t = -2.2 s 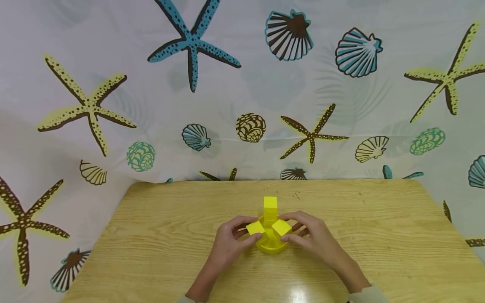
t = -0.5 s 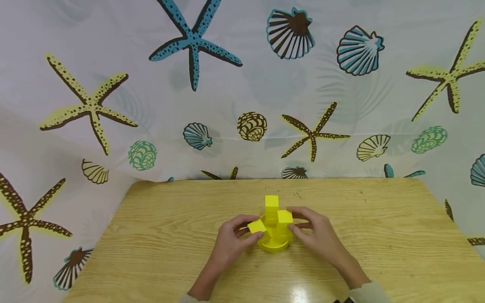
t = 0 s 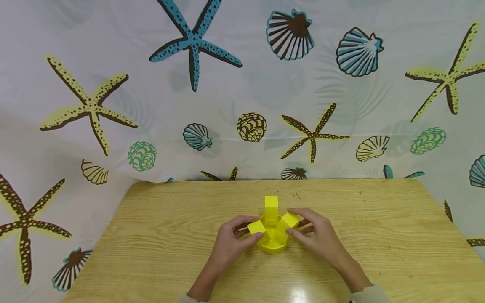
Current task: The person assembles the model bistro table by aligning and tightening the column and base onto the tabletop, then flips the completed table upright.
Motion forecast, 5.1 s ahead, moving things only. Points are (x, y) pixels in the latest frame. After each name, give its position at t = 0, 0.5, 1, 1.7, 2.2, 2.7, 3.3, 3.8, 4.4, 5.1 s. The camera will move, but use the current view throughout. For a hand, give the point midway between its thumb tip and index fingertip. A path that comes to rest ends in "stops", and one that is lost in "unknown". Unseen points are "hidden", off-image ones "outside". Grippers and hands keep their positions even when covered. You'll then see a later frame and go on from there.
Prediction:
yellow round tabletop with two attached legs: (273, 235) (273, 235) (273, 235) (273, 235) (272, 235) (272, 236) (272, 236) (271, 234) (277, 232) (281, 226)
yellow square leg with threaded tip: (286, 226) (287, 228) (288, 230) (287, 231) (287, 231) (286, 233) (286, 232) (285, 231) (289, 220) (293, 208)
right hand: (270, 213) (276, 216) (274, 221) (274, 223) (274, 223) (271, 222) (267, 226) (264, 224) (270, 220) (279, 218)

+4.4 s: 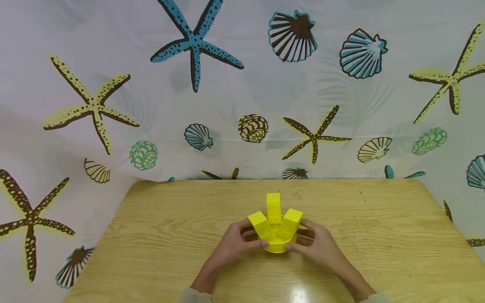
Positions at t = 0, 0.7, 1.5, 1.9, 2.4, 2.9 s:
yellow square leg with threaded tip: (289, 225) (294, 212) (295, 209) hidden hidden hidden
right hand: (270, 224) (280, 222) (277, 220) (276, 217) stops

